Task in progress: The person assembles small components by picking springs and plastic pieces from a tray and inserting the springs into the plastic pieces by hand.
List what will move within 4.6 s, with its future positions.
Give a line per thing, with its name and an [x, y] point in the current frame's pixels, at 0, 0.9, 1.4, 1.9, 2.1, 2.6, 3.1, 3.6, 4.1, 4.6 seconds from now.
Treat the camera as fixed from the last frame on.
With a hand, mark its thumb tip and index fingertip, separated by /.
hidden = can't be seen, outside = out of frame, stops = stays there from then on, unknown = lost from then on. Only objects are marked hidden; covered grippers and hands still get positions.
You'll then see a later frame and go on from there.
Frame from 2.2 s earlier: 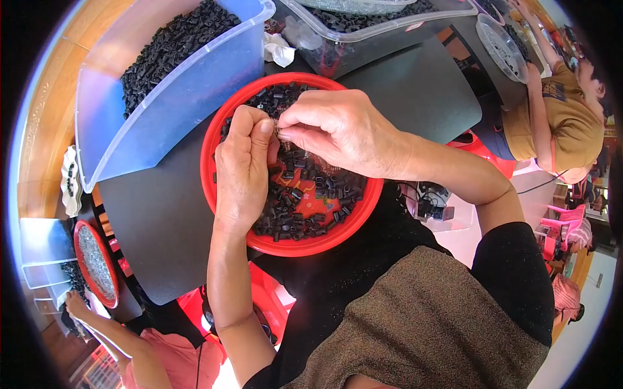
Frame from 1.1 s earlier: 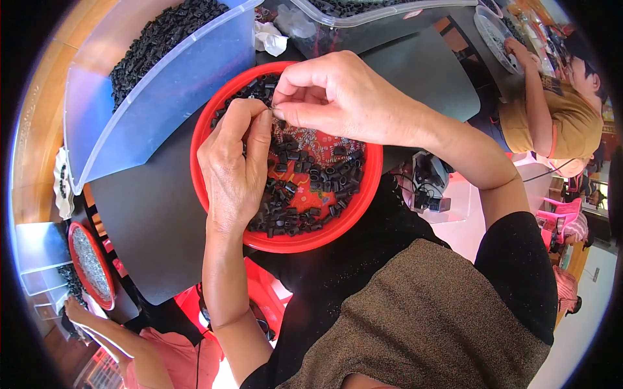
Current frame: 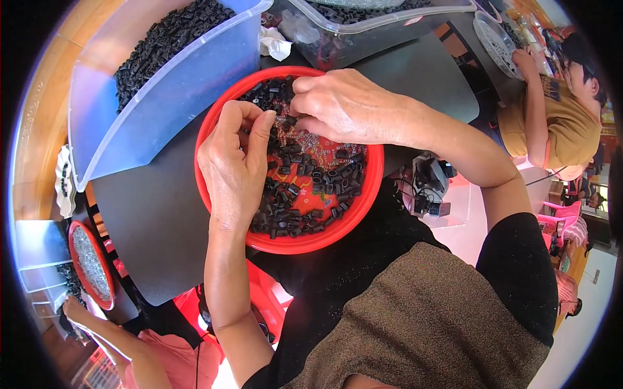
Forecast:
left hand: [267, 114]/[257, 120] [269, 115]/[269, 117] [268, 117]/[265, 119] [261, 114]/[259, 118] [260, 114]/[255, 120] [250, 113]/[253, 128] [257, 112]/[258, 145] [259, 111]/[253, 141] [266, 115]/[263, 113] [275, 124]/[282, 126]
right hand: [309, 121]/[311, 111] [283, 92]/[287, 89] [281, 107]/[278, 106] [277, 113]/[285, 117] [276, 116]/[280, 110] [280, 125]/[281, 114] [331, 100]/[331, 95] [310, 103]/[316, 102] [305, 118]/[310, 106] [290, 124]/[279, 110]

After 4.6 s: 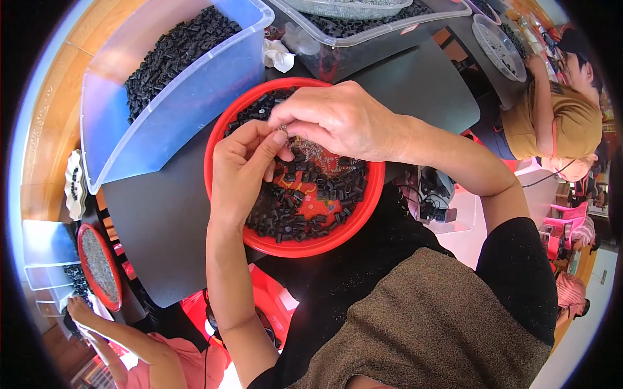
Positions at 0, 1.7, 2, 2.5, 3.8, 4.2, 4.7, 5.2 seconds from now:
left hand: [280, 134]/[286, 135] [269, 122]/[262, 154] [269, 122]/[262, 154] [272, 123]/[273, 137] [282, 134]/[272, 128] [282, 135]/[274, 130] [282, 137]/[278, 132] [276, 132]/[273, 138]
right hand: [293, 134]/[282, 120] [315, 120]/[315, 115] [310, 131]/[314, 124] [301, 121]/[304, 112] [317, 117]/[314, 111] [317, 117]/[315, 112] [296, 126]/[294, 119] [293, 128]/[290, 120]

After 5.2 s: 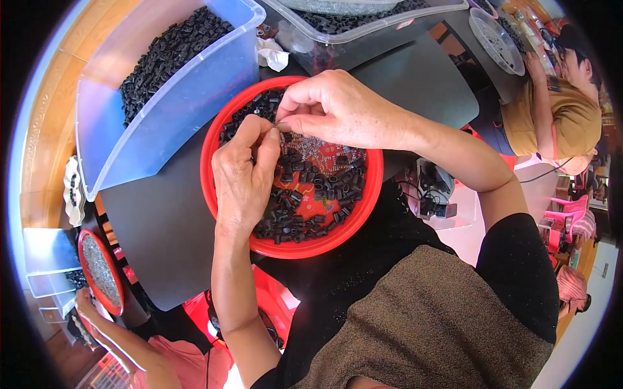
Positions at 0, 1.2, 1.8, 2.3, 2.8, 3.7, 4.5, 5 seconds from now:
small black plastic piece: [275, 126] [267, 114] [262, 123] [247, 129] hidden hidden hidden hidden
left hand: [272, 132]/[269, 137] [261, 123]/[258, 118] [257, 127]/[255, 128] [234, 120]/[250, 131] [260, 121]/[252, 119] [272, 129]/[270, 130] [300, 156]/[297, 150] [284, 156]/[280, 149]
right hand: [289, 127]/[286, 118] [274, 114]/[279, 122] [274, 124]/[276, 126] [268, 136]/[268, 125] [336, 117]/[340, 116] [336, 134]/[338, 127] [315, 149]/[318, 150] [347, 119]/[341, 107]

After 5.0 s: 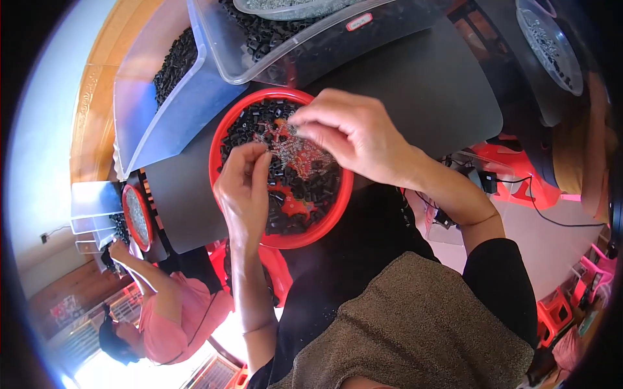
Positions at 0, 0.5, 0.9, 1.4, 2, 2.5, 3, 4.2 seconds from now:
small black plastic piece: hidden hidden hidden hidden hidden hidden [240, 147] [241, 170]
left hand: [264, 156]/[263, 149] [289, 137]/[289, 130] [291, 122]/[285, 120] [276, 128]/[280, 121] [239, 162]/[236, 159] [233, 158]/[234, 155] [232, 150]/[231, 138] [236, 174]/[238, 162]
right hand: [309, 131]/[303, 120] [350, 92]/[346, 85] [330, 114]/[339, 106] [329, 115]/[330, 102] [313, 123]/[312, 114] [271, 134]/[273, 129] [254, 141]/[258, 129] [259, 163]/[260, 159]

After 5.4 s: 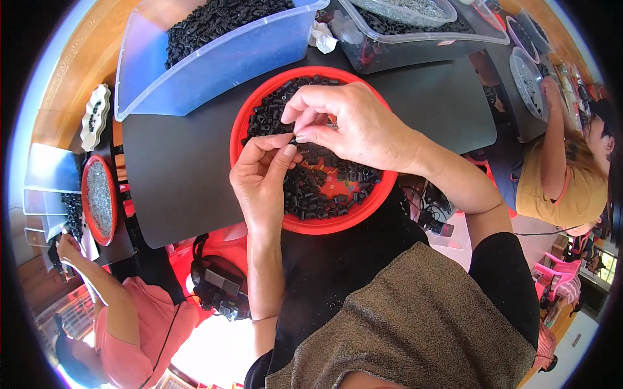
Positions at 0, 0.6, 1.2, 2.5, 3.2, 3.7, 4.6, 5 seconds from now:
small black plastic insert: hidden hidden hidden hidden [314, 101] [309, 112] [299, 136] [302, 143]
right hand: [304, 133]/[294, 119] [327, 105]/[323, 99] [334, 111]/[325, 110] [328, 115]/[329, 111] [323, 107]/[326, 99] [309, 144]/[317, 135] [315, 141]/[309, 133] [310, 147]/[310, 145]

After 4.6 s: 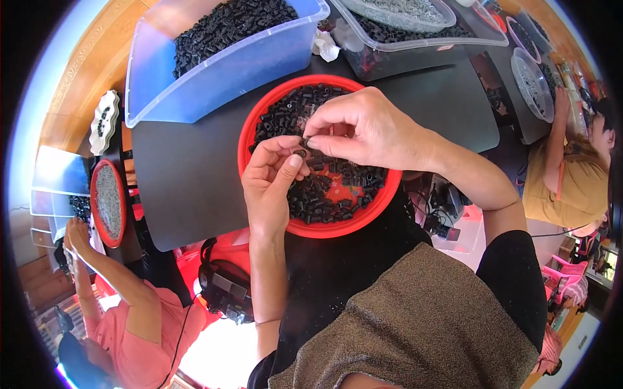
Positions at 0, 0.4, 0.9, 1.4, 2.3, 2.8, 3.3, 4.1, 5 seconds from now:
small black plastic piece: [301, 154] [304, 154] [305, 155] [312, 155] [320, 156] [316, 157] [319, 153] [312, 152] [320, 154]
small black plastic insert: [305, 142] [308, 149] [308, 152] [315, 152] hidden hidden hidden [315, 147] [323, 154]
left hand: [297, 156]/[297, 144] [302, 156]/[300, 149] [301, 157]/[296, 153] [307, 159]/[304, 156] [318, 159]/[318, 164] [314, 159]/[316, 163] [316, 157]/[317, 157] [309, 155]/[311, 157] [315, 158]/[313, 165]
right hand: [320, 147]/[314, 139] [316, 153]/[315, 151] [317, 157]/[315, 158] [321, 156]/[322, 158] [327, 153]/[332, 159] [323, 161]/[328, 161] [327, 156]/[330, 156] [323, 152]/[327, 151] [334, 157]/[338, 157]

